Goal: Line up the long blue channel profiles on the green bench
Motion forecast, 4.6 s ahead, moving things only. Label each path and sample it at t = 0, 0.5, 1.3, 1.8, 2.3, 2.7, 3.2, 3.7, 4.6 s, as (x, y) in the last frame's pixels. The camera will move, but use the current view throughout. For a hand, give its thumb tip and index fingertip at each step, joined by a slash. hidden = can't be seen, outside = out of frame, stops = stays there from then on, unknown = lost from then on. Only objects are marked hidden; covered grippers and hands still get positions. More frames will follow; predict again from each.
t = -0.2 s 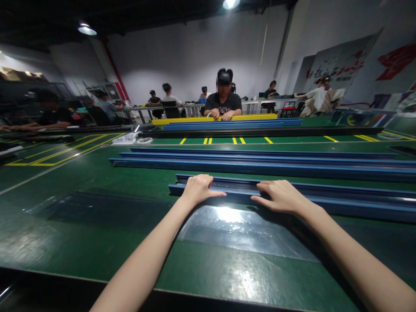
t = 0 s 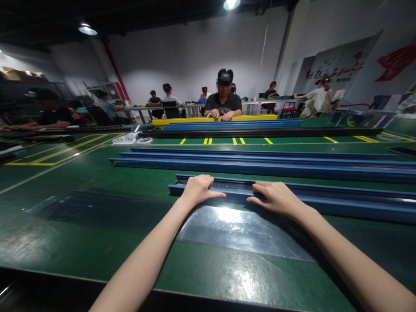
long blue channel profile: (307, 198) (308, 199) (304, 198) (295, 197) (289, 196) (288, 194) (290, 195) stops
left hand: (225, 195)/(209, 189) (222, 198)/(210, 191) (223, 199)/(214, 191) (211, 200)/(205, 190) (198, 196)/(197, 188) (193, 194)/(191, 191) (189, 193)/(184, 193) (188, 193)/(183, 187) (190, 194)/(181, 187)
right hand: (249, 197)/(257, 197) (248, 197)/(255, 199) (248, 200)/(248, 196) (244, 201)/(244, 196) (221, 198)/(228, 196) (211, 198)/(215, 195) (211, 199)/(214, 194) (211, 195)/(216, 197) (211, 194)/(216, 196)

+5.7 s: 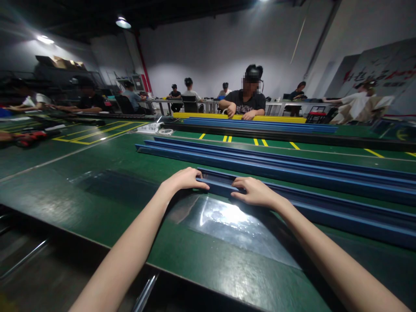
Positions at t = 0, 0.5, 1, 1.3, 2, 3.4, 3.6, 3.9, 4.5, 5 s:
long blue channel profile: (325, 211) (327, 210) (327, 210) (338, 212) (349, 216) (323, 206) (306, 201) (296, 197) (278, 191) (278, 185)
left hand: (209, 188)/(200, 183) (209, 188)/(200, 183) (219, 194)/(212, 186) (237, 199)/(228, 190) (285, 192)/(275, 186) (260, 179)/(255, 180) (262, 180)/(255, 181) (245, 174)/(240, 177) (229, 169)/(230, 168) (230, 165)/(231, 163)
right hand: (232, 194)/(233, 194) (232, 194)/(235, 195) (239, 196)/(242, 196) (261, 201)/(261, 201) (293, 197)/(291, 190) (294, 187)/(294, 193) (276, 182)/(277, 187) (281, 182)/(281, 186) (294, 183)/(294, 182) (291, 178)/(291, 173)

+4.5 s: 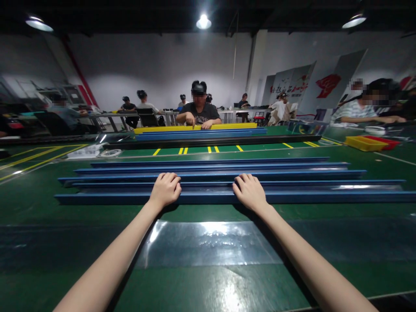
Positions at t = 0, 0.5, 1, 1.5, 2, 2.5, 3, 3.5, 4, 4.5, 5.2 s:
long blue channel profile: (224, 193) (224, 186) (223, 180) stops
long blue channel profile: (219, 163) (219, 163) (219, 163) (219, 163) (219, 163) (219, 163) (218, 160) (218, 162) (219, 158) (221, 158) (222, 191)
left hand: (179, 183)/(181, 181) (180, 179)/(182, 176) (181, 176)/(182, 173) (180, 172)/(180, 171) (181, 171)/(179, 173) (185, 164)/(185, 166) (198, 160)/(195, 165) (199, 161)/(196, 169) (196, 149)/(194, 157) (192, 146)/(189, 155) (184, 180)/(180, 191)
right hand: (234, 183)/(236, 182) (233, 179)/(234, 174) (230, 174)/(234, 175) (227, 171)/(231, 172) (227, 173)/(231, 173) (231, 165)/(231, 166) (226, 160)/(228, 164) (222, 158)/(228, 168) (227, 147)/(231, 156) (233, 144)/(237, 154) (234, 178)/(238, 189)

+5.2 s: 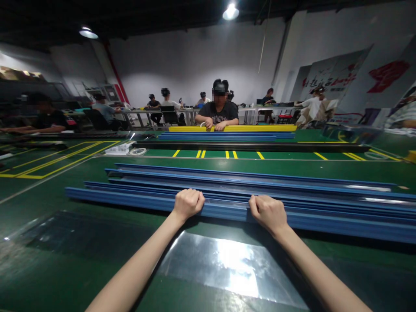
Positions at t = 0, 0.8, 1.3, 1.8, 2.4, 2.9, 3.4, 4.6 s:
long blue channel profile: (239, 209) (238, 211) (236, 211) (225, 209) (195, 204) (175, 204) (157, 201) (160, 200)
left hand: (201, 192)/(196, 202) (201, 199)/(197, 208) (246, 208)/(241, 200) (238, 205)/(234, 202) (197, 199)/(198, 194) (231, 199)/(232, 196) (223, 198)/(221, 200) (220, 196)/(219, 198)
right hand: (253, 196)/(257, 208) (248, 207)/(251, 216) (264, 202)/(264, 203) (274, 206)/(273, 202) (284, 205)/(285, 208) (258, 203)/(259, 209) (247, 199)/(248, 202) (279, 202)/(281, 207)

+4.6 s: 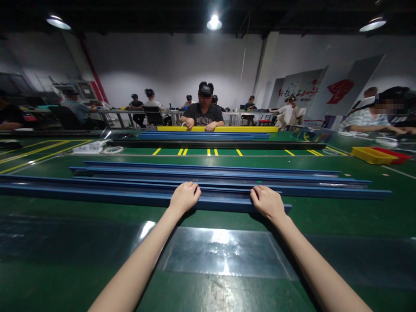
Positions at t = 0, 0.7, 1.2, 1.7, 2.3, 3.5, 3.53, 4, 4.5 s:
clear plastic film strip: (213, 251) (213, 251) (213, 251) (213, 251) (213, 251) (219, 240) (219, 241) (220, 233) (218, 210)
left hand: (198, 188)/(197, 191) (197, 187)/(196, 190) (198, 189)/(197, 192) (197, 190)/(198, 190) (236, 243)/(227, 225) (230, 228)/(223, 226) (229, 227)/(222, 225) (233, 223)/(228, 220) (219, 207)/(233, 195)
right hand: (252, 190)/(254, 195) (252, 190)/(253, 196) (252, 192)/(255, 198) (250, 193)/(253, 197) (251, 194)/(250, 189) (254, 197)/(250, 191) (254, 197)/(249, 191) (241, 214)/(243, 214) (258, 195)/(256, 197)

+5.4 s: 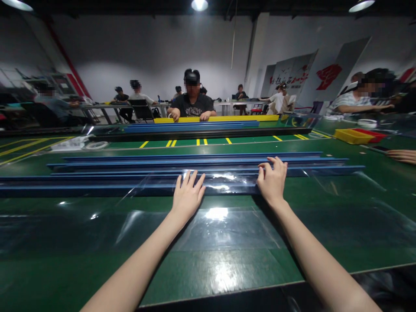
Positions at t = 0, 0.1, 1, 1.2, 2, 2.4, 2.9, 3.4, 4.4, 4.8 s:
long blue channel profile: (121, 185) (121, 185) (121, 185) (121, 185) (120, 186) (120, 186) (117, 186) (110, 188) (109, 191) (112, 189)
clear plastic film strip: (203, 184) (202, 184) (196, 184) (196, 184) (196, 183) (195, 184) (193, 184) stops
left hand: (204, 187)/(206, 175) (203, 187)/(205, 176) (177, 180)/(169, 174) (194, 184)/(191, 176) (193, 181)/(188, 181) (209, 194)/(209, 181) (213, 198)/(212, 184) (214, 199)/(212, 183) (211, 194)/(211, 181) (214, 200)/(215, 185)
right hand: (261, 169)/(258, 167) (253, 172)/(250, 165) (235, 180)/(235, 177) (231, 183)/(232, 176) (239, 177)/(239, 178) (230, 187)/(229, 179) (231, 186)/(229, 181) stops

